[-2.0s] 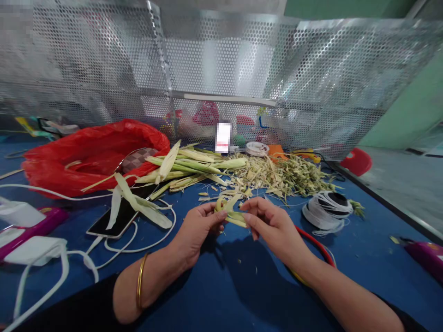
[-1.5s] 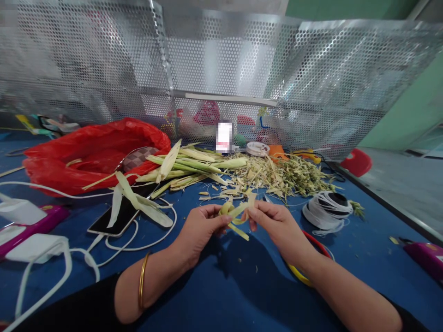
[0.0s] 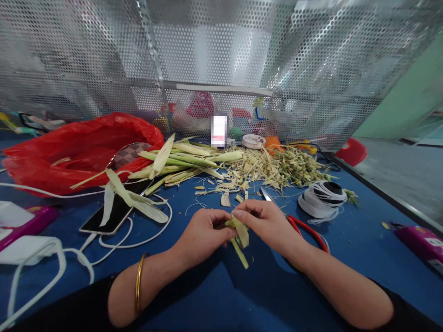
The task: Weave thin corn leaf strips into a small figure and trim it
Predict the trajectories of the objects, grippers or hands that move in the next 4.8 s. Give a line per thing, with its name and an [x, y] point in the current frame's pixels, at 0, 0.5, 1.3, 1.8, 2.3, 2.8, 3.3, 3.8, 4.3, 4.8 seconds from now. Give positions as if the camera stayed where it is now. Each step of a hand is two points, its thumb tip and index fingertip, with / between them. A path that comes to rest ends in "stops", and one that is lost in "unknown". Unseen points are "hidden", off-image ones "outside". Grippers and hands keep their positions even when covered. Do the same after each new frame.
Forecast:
woven corn leaf strips: [237, 231] [241, 242] [240, 238] [227, 218] [229, 219] [212, 198] [222, 201] [215, 200] [214, 200] [221, 209]
left hand: [235, 233]/[240, 236] [238, 240]/[243, 243] [255, 243]/[251, 255] [243, 222]/[243, 229] [244, 228]/[236, 239] [221, 193]/[222, 207] [236, 207]/[235, 209] [223, 195]/[226, 201] [224, 196]/[227, 205] [232, 206]/[231, 209]
right hand: [234, 213]/[236, 223] [234, 220]/[241, 226] [240, 197]/[243, 210] [247, 190]/[243, 193] [240, 198]/[247, 211] [214, 227]/[216, 231] unknown

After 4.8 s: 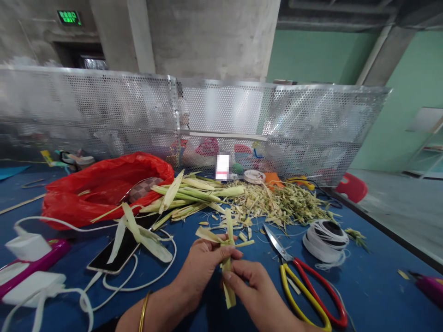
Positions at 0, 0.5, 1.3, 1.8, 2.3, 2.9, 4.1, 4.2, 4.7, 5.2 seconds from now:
woven corn leaf strips: [228, 247] [224, 240] [221, 240] [223, 242] [233, 252] [237, 263] [245, 275] [239, 259] [237, 261] [226, 235]
left hand: [238, 244]/[237, 247] [237, 246]/[237, 243] [233, 244]/[223, 250] [238, 238]/[230, 246] [241, 243]/[236, 263] [247, 266]/[240, 274] [254, 272]/[256, 290] [246, 252]/[251, 270] [248, 259]/[246, 274] [236, 241]/[237, 235]
right hand: [222, 270]/[234, 293] [245, 236]/[247, 231] [247, 250]/[250, 265] [238, 258]/[243, 273] [238, 244]/[235, 249] [244, 238]/[244, 250] [244, 237]/[244, 245] [254, 226]/[248, 230] [241, 244]/[243, 257] [254, 240]/[254, 247]

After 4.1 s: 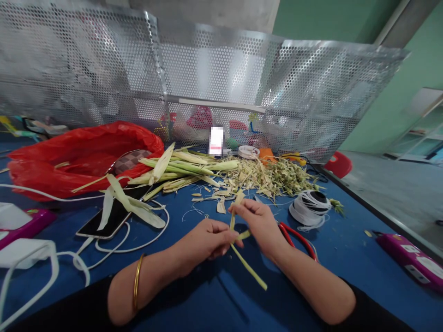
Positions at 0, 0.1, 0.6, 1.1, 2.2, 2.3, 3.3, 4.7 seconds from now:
woven corn leaf strips: [233, 237] [228, 224] [226, 226] [216, 203] [218, 210] [218, 210] [219, 210] [222, 226]
left hand: [242, 233]/[243, 248] [235, 217]/[239, 233] [236, 223]/[234, 236] [226, 208]/[227, 203] [223, 212]/[219, 205] [223, 212]/[218, 205] [230, 212]/[225, 217] [232, 224]/[229, 228]
right hand: [234, 205]/[234, 212] [244, 194]/[238, 200] [231, 211]/[232, 222] [244, 207]/[243, 213] [220, 231]/[229, 247] [220, 232]/[228, 247] [228, 222]/[232, 237] [231, 210]/[232, 218]

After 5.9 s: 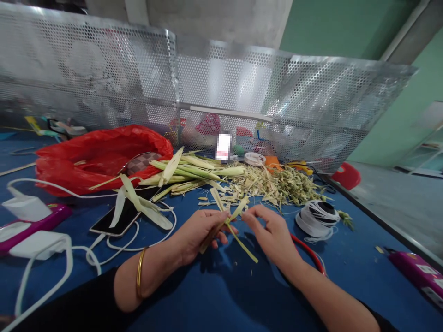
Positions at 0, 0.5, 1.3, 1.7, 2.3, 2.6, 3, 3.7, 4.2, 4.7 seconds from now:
woven corn leaf strips: [227, 221] [226, 215] [226, 215] [236, 229] [227, 216] [224, 212] [226, 214] [232, 224] [224, 213] [237, 232]
left hand: [235, 214]/[237, 224] [232, 213]/[235, 209] [234, 215]/[232, 217] [247, 234]/[244, 247] [235, 220]/[232, 220] [232, 212]/[227, 213] [231, 211]/[226, 213] [239, 223]/[235, 229] [229, 216]/[226, 214] [245, 241]/[249, 247]
right hand: [243, 214]/[245, 224] [241, 216]/[238, 214] [238, 219]/[240, 232] [236, 222]/[240, 233] [240, 220]/[239, 219] [228, 231]/[234, 249] [233, 220]/[237, 237] [242, 208]/[238, 221] [230, 233]/[233, 249] [238, 223]/[239, 230]

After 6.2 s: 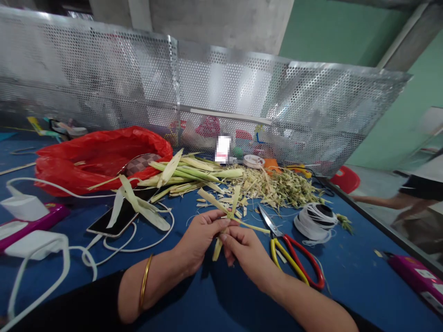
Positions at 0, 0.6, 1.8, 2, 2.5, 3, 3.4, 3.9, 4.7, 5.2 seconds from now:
left hand: [235, 222]/[235, 217] [228, 216]/[230, 215] [230, 229]/[232, 230] [232, 231]/[236, 227] [235, 223]/[234, 222] [241, 228]/[241, 224] [238, 226]/[238, 222] [237, 222]/[234, 218] [235, 231]/[235, 234] [239, 235]/[235, 232]
right hand: [218, 233]/[228, 253] [231, 233]/[232, 235] [245, 228]/[242, 234] [237, 232]/[234, 239] [231, 236]/[226, 235] [223, 242]/[220, 247] [239, 219]/[246, 231] [235, 218]/[238, 228] [240, 221]/[236, 228] [237, 224]/[244, 233]

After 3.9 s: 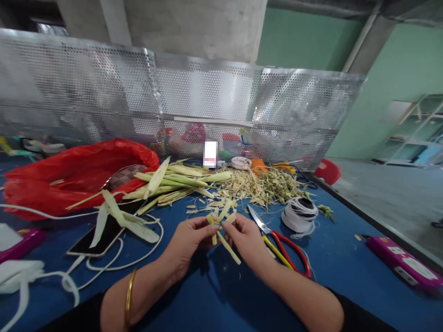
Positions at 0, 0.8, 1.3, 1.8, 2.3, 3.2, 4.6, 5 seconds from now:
left hand: [223, 225]/[222, 222] [222, 235]/[223, 237] [227, 238]/[224, 236] [224, 234]/[217, 226] [223, 234]/[217, 228] [225, 236]/[221, 231] [222, 231]/[215, 228] [222, 235]/[217, 232]
right hand: [223, 221]/[226, 231] [227, 224]/[223, 231] [226, 227]/[233, 236] [225, 226]/[232, 236] [222, 227]/[222, 232] [219, 227]/[223, 232] [222, 228]/[226, 233] [221, 228]/[228, 221]

